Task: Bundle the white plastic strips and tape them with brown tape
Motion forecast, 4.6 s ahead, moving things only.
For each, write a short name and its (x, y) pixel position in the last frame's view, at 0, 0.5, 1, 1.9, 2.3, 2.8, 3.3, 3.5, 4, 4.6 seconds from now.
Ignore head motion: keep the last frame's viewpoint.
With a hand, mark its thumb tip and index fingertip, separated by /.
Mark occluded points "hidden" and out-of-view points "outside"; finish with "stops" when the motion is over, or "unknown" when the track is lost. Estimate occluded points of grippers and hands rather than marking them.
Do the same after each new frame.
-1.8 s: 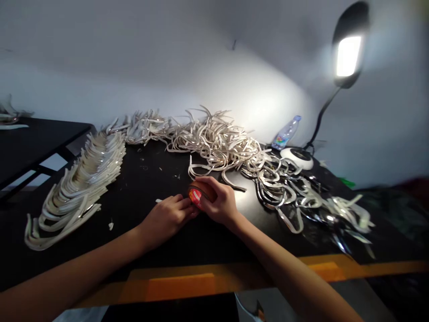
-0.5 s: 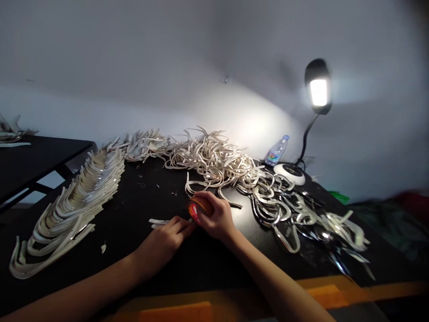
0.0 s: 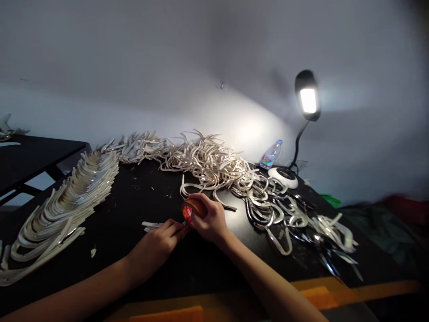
brown tape roll: (193, 210) (198, 208) (215, 198) (207, 203) (190, 214) (189, 214) (199, 209) (188, 216) (187, 216) (197, 208)
left hand: (177, 238)/(189, 234) (177, 239)/(187, 236) (176, 238)/(185, 237) (174, 239)/(186, 235) (177, 238)/(185, 239) (174, 240)/(186, 238) (178, 237)/(184, 240) (177, 237)/(183, 240) (175, 238)/(184, 240) (178, 243)/(183, 244)
right hand: (194, 213)/(190, 198) (197, 210)/(193, 196) (210, 198)/(209, 187) (209, 201)/(207, 188) (188, 218)/(184, 202) (187, 217)/(183, 202) (201, 208)/(197, 194) (186, 221)/(181, 205) (186, 222)/(180, 205) (197, 213)/(191, 198)

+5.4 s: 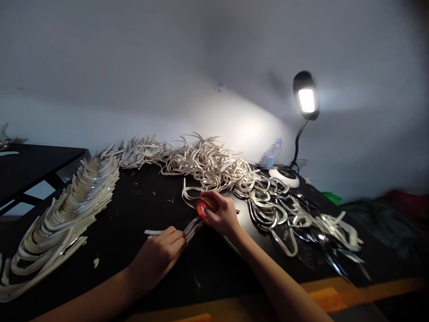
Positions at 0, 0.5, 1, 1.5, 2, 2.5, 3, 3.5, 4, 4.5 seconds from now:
brown tape roll: (206, 208) (228, 199) (195, 230) (182, 224) (179, 222) (179, 223) (183, 218) (188, 215) (189, 208) (182, 212)
bundle of white plastic strips: (184, 233) (189, 230) (201, 261) (203, 260) (198, 258) (199, 257) (194, 251) (190, 243) stops
left hand: (184, 243)/(186, 249) (188, 237)/(192, 232) (194, 263)/(206, 259) (205, 310)/(211, 259) (201, 321)/(214, 259) (200, 303)/(216, 255) (200, 301)/(217, 256) (198, 305)/(217, 256) stops
right hand: (206, 209)/(200, 197) (225, 194)/(222, 182) (196, 218)/(188, 204) (185, 231)/(174, 220) (187, 219)/(178, 211) (187, 222)/(175, 213) (187, 214)/(175, 206) (190, 208)/(184, 198) (193, 202)/(186, 193) (184, 210)/(175, 200)

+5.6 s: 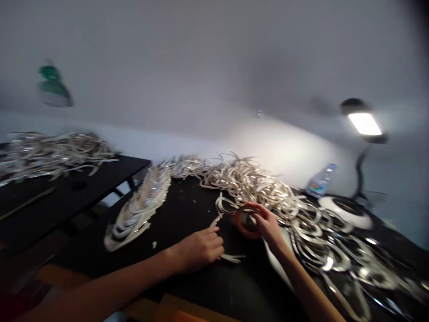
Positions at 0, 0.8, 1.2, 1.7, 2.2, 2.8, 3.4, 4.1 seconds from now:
brown tape roll: (249, 221) (245, 227) (254, 232) (281, 254) stops
bundle of white plastic strips: (218, 243) (117, 240) (129, 228) hidden hidden hidden hidden hidden
bundle of white plastic strips: hidden hidden hidden (225, 205) (216, 204) (211, 211) (211, 208) (220, 221)
left hand: (220, 256)/(216, 258) (133, 250)/(140, 223) (145, 230)/(152, 210) (205, 208)/(223, 205) (211, 211)/(210, 213) (212, 218)/(210, 218) (211, 213)/(211, 214) (218, 227)/(223, 221)
right hand: (251, 215)/(245, 205) (245, 217)/(237, 207) (250, 222)/(242, 216) (260, 234)/(260, 234) (251, 233)/(257, 230) (238, 216)/(238, 219) (233, 215)/(234, 216) (222, 222)/(220, 219)

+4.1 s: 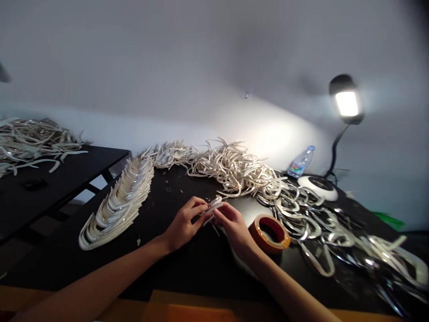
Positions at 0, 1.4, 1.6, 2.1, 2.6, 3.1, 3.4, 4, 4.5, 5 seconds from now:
bundle of white plastic strips: (212, 209) (213, 202) (213, 205) (212, 204) (204, 203) (209, 204) (210, 204) (193, 186) (210, 202) (209, 203)
left hand: (210, 215)/(215, 209) (213, 218)/(212, 205) (212, 215)/(216, 213) (211, 213)/(211, 209) (207, 205)/(204, 208) (213, 216)/(211, 213) (214, 220)/(212, 218) (197, 198)/(194, 200) (210, 214)/(210, 215) (212, 217)/(210, 216)
right hand: (214, 210)/(211, 207) (215, 212)/(214, 209) (213, 213)/(214, 213) (211, 214)/(213, 219) (233, 196)/(223, 194) (214, 213)/(211, 201) (214, 214)/(212, 204) (224, 214)/(225, 216) (214, 215)/(213, 213) (213, 216)/(214, 218)

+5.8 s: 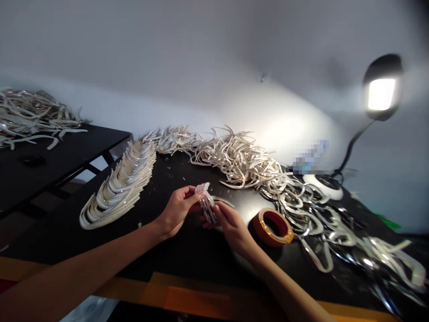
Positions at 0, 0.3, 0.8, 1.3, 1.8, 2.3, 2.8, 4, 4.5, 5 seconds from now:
bundle of white plastic strips: (206, 202) (201, 195) (204, 203) (201, 209) (206, 206) (203, 205) (204, 214) (208, 223) (207, 222) (203, 222)
left hand: (208, 192)/(205, 194) (204, 188)/(201, 189) (206, 192)/(202, 194) (204, 198)/(204, 194) (200, 191)/(204, 191) (201, 187)/(201, 186) (199, 200)/(204, 187) (200, 219)/(198, 223) (192, 240)/(210, 226) (192, 243)/(207, 230)
right hand: (214, 205)/(205, 210) (228, 196)/(222, 197) (207, 212)/(205, 212) (204, 221)/(205, 224) (212, 217)/(206, 199) (208, 217)/(202, 198) (209, 228)/(200, 211) (215, 223)/(226, 221) (217, 226)/(227, 225) (215, 229)/(214, 223)

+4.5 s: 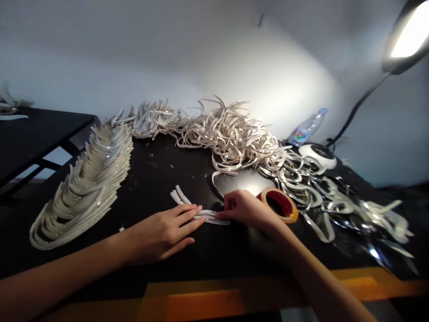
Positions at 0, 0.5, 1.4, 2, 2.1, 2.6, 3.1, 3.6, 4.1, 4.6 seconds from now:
bundle of white plastic strips: (204, 215) (201, 216) (202, 215) (203, 212) (202, 216) (199, 214) (199, 215) (200, 220) (197, 222) (197, 223)
left hand: (190, 239)/(210, 221) (190, 243)/(206, 224) (192, 229)/(203, 226) (185, 227)/(204, 219) (183, 231)/(203, 218) (190, 236)/(204, 222) (189, 216)/(190, 213) (191, 222)/(193, 222) (188, 222)/(190, 219) (190, 237)/(200, 230)
right hand: (217, 216)/(228, 213) (214, 221)/(213, 214) (217, 218)/(213, 212) (216, 215)/(212, 212) (217, 213)/(213, 213) (219, 211)/(209, 210) (218, 211)/(211, 214) (217, 212)/(211, 216) (217, 213)/(210, 216) (217, 216)/(211, 220)

